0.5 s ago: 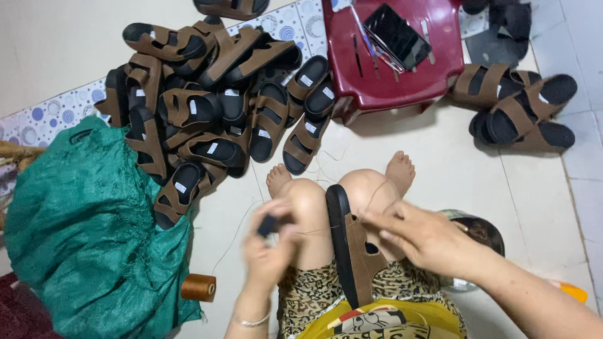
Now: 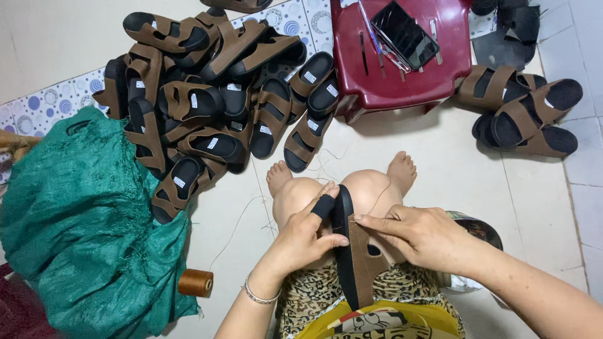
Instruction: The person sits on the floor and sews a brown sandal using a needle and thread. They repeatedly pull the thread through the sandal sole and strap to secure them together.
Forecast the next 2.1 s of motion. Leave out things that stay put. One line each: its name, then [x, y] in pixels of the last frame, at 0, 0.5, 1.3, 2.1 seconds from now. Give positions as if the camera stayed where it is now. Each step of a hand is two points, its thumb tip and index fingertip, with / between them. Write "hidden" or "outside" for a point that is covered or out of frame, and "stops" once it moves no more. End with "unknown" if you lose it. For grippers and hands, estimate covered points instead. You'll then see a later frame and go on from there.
thin brown thread: [327, 231] [332, 233] [343, 237] [338, 224]
left hand: [348, 244]/[339, 189] [353, 235]/[343, 187] [332, 255]/[340, 246] [340, 229]/[330, 199]
right hand: [384, 231]/[362, 218] [383, 231]/[361, 217] [372, 230]/[362, 204] [383, 233]/[360, 209]

